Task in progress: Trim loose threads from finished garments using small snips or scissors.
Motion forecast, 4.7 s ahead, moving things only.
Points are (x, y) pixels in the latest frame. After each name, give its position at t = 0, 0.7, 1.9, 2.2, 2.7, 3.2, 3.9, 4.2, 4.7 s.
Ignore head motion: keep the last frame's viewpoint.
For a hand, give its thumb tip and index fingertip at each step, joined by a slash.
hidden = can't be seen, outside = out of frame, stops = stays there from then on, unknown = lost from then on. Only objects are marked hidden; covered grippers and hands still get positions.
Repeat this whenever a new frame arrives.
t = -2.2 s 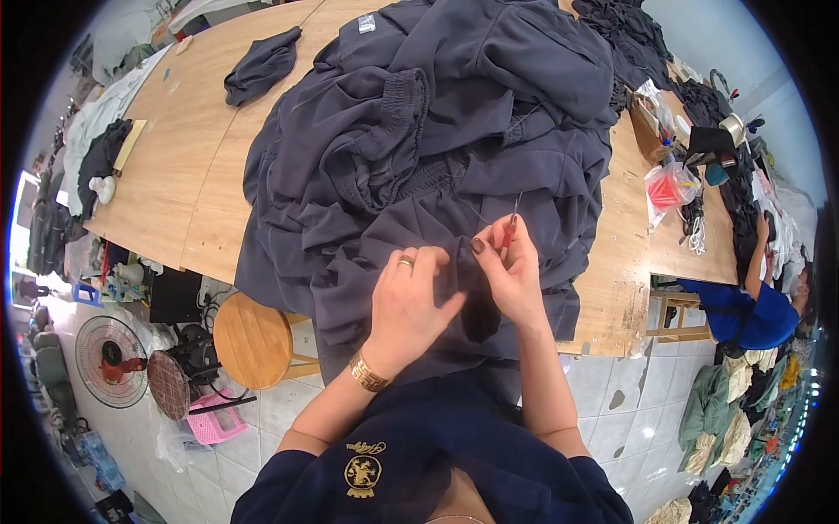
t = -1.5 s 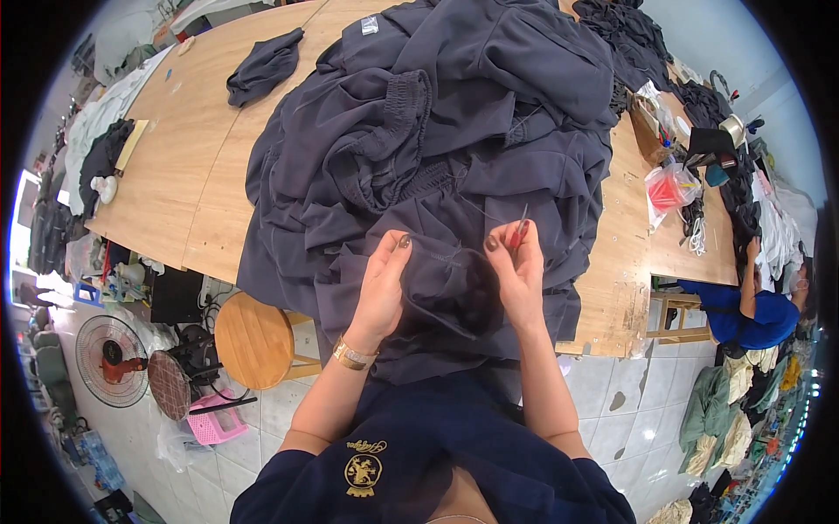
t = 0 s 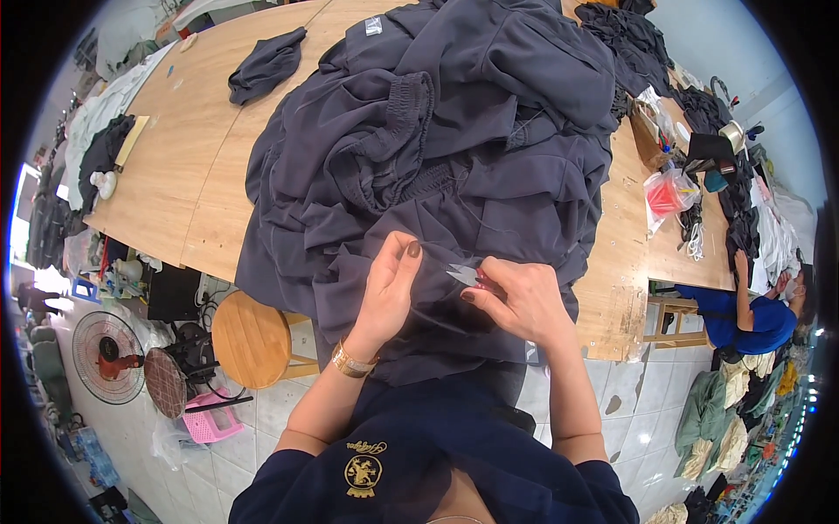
red-handled thread snips: (473, 278) (484, 259) (483, 267) (492, 263) (483, 262) (477, 254) (464, 280) stops
left hand: (416, 245)/(420, 255) (410, 238)/(418, 252) (413, 238)/(419, 251) (406, 233)/(416, 237) (415, 245)/(435, 236) (449, 270)/(449, 253) (433, 261)/(421, 258) (434, 267)/(426, 269) (438, 269)/(428, 272)
right hand: (469, 293)/(496, 286) (466, 276)/(481, 263) (474, 283)/(495, 279) (469, 282)/(496, 271) (452, 270)/(455, 266) (460, 268)/(453, 265) (449, 290)/(467, 292) (446, 291)/(460, 296) (445, 289)/(458, 296)

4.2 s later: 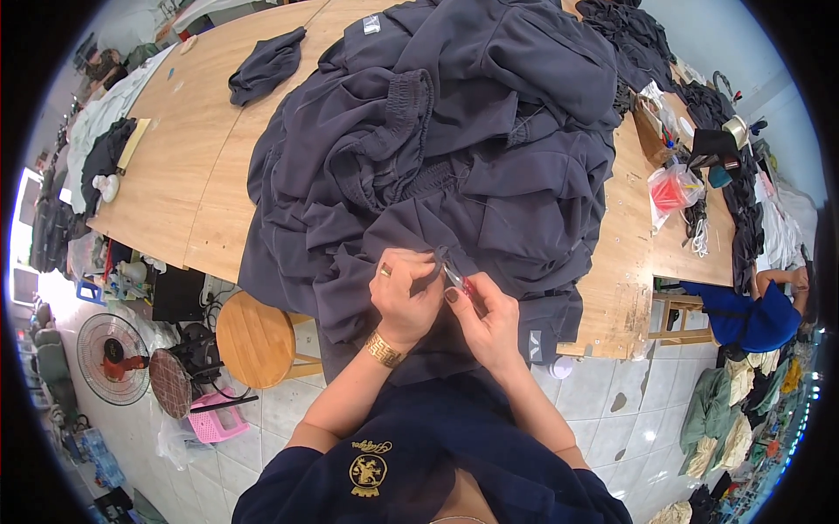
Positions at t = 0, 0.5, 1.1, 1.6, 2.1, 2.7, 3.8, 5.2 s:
red-handled thread snips: (463, 283) (460, 281) (460, 281) (489, 260) (485, 249) (489, 157) (556, 181) (406, 267)
dark gray elastic-waist shorts: (442, 320) (442, 320) (443, 322) (449, 309) (425, 307) (414, 279) (430, 286) (404, 229)
left hand: (437, 266)/(428, 268) (440, 268)/(430, 271) (440, 271)/(433, 272) (435, 258)/(428, 264) (420, 263)/(388, 218) (334, 212)/(335, 202) (337, 295)/(326, 273) (301, 245)/(304, 251)
right hand: (448, 291)/(462, 295) (447, 288)/(461, 296) (448, 287)/(461, 295) (478, 266)/(481, 277) (457, 259)/(480, 249) (475, 194)/(488, 179) (528, 192)/(539, 191) (408, 278)/(418, 263)

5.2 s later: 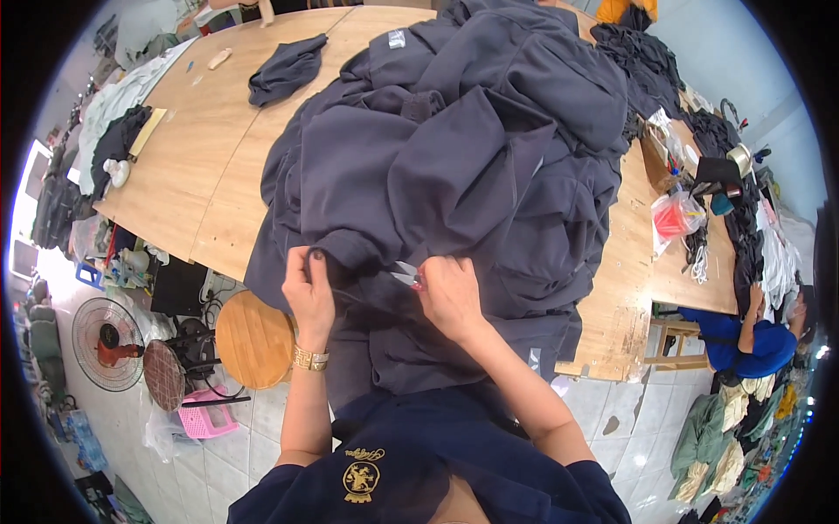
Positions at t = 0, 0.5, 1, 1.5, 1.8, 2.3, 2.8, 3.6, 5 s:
red-handled thread snips: (413, 279) (638, 256) (636, 292) (577, 270) (557, 274) (440, 189) (490, 222) (530, 303) (500, 323)
dark gray elastic-waist shorts: (413, 242) (434, 268) (450, 288) (445, 286) (443, 284) (418, 274) (446, 316) (453, 293) (442, 300)
left hand: (313, 251)/(314, 256) (302, 139)/(296, 143) (337, 205)/(335, 201) (367, 208)/(367, 201) (384, 193)/(378, 189) (350, 188)/(342, 192) (415, 266)/(413, 256) (461, 325)/(474, 321) (463, 303)/(461, 302)
right hand: (414, 290)/(426, 276) (598, 251)/(620, 260) (616, 269)/(616, 291) (547, 261)/(543, 259) (528, 269)/(525, 268) (424, 192)/(442, 206) (452, 233)/(455, 232) (504, 310)/(501, 294) (494, 334)/(517, 330)

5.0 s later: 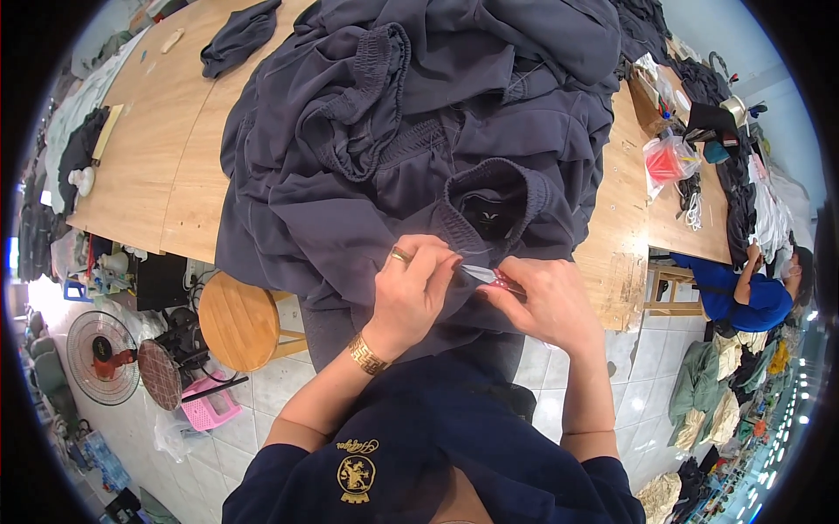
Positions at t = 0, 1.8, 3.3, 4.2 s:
red-handled thread snips: (493, 278) (501, 216) (505, 225) (497, 214)
dark gray elastic-waist shorts: (426, 255) (443, 246) (436, 254) (433, 252)
left hand: (449, 258)/(447, 257) (410, 210)/(405, 222) (448, 256)/(453, 241) (434, 241)/(439, 231)
right hand: (488, 291)/(512, 284) (492, 224)/(503, 213) (477, 249)/(493, 239) (476, 226)/(495, 226)

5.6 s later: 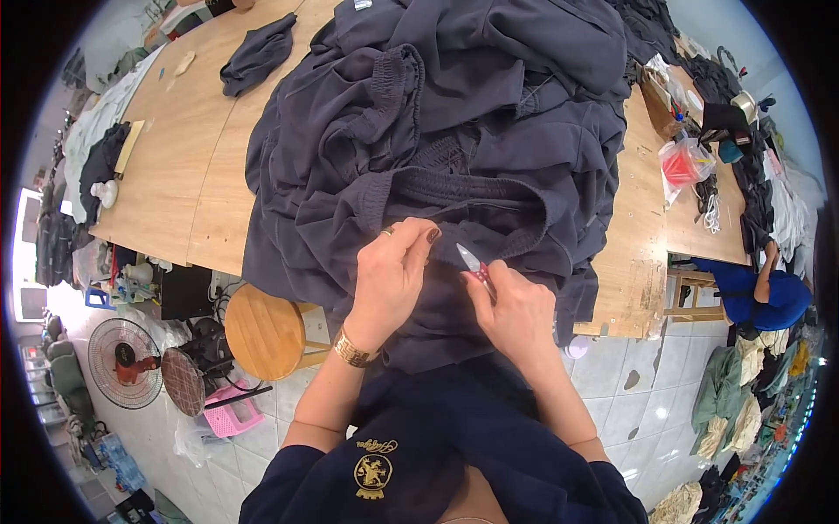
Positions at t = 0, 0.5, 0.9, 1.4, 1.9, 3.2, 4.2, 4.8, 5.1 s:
red-handled thread snips: (477, 267) (461, 258) (461, 259) (488, 245) (531, 201) (675, 216) (514, 246) (482, 263) (481, 260)
dark gray elastic-waist shorts: (443, 278) (438, 273) (439, 272) (444, 270) (457, 265) (410, 243) (452, 305) (437, 305) (442, 306)
left hand: (428, 233)/(430, 231) (427, 232)/(430, 232) (424, 232)/(428, 231) (414, 258)/(413, 261) (428, 242)/(438, 251) (338, 231)/(380, 152) (462, 261)/(459, 244) (462, 259)/(459, 260) (454, 271)/(454, 271)
right hand: (468, 277)/(493, 288) (455, 268)/(481, 278) (454, 268)/(479, 278) (481, 254)/(498, 266) (516, 212)/(524, 215) (654, 219)/(615, 180) (504, 246)/(502, 245) (472, 266)/(468, 265) (496, 252)/(496, 256)

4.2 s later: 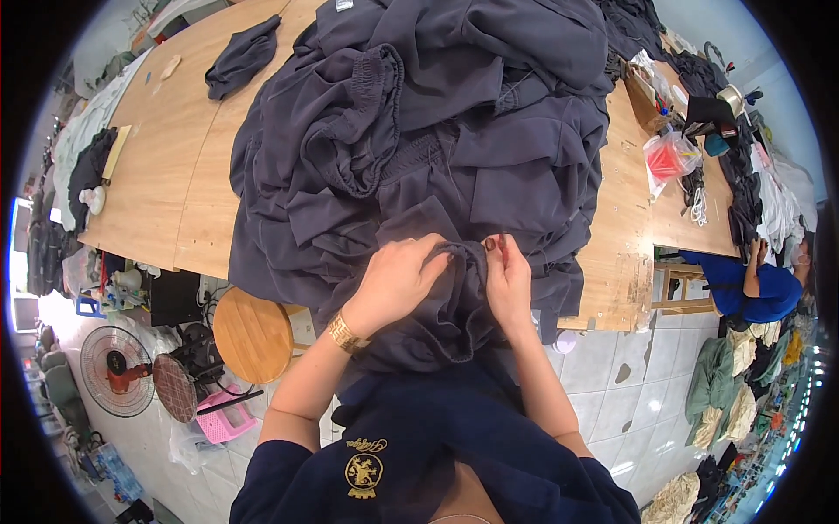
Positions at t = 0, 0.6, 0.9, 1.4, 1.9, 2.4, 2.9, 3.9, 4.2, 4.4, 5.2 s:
red-handled thread snips: (499, 245) (468, 262) (467, 259) (465, 254) (465, 255) (467, 256) (509, 221) (553, 233) (534, 220) (527, 223) (578, 228)
dark gray elastic-waist shorts: (439, 304) (424, 305) (429, 305) (427, 305) (427, 306) (428, 308) (427, 295) (433, 284) (422, 283) (436, 284) (449, 274)
left hand: (447, 260)/(444, 244) (447, 259)/(445, 259) (440, 271)/(439, 270) (442, 277)/(446, 272) (445, 281)/(450, 276) (444, 280)/(441, 268) (396, 228)/(382, 220) (347, 230)/(367, 218) (344, 211)/(369, 209) (393, 242)/(363, 211) (391, 290)/(392, 300)
right hand: (490, 245)/(488, 244) (457, 266)/(454, 265) (481, 251)/(481, 255) (454, 268)/(484, 262) (455, 271)/(485, 260) (460, 272)/(491, 260) (494, 235)/(506, 239) (527, 235)/(551, 230) (507, 243)/(524, 237) (505, 239)/(518, 233) (527, 241)/(555, 240)

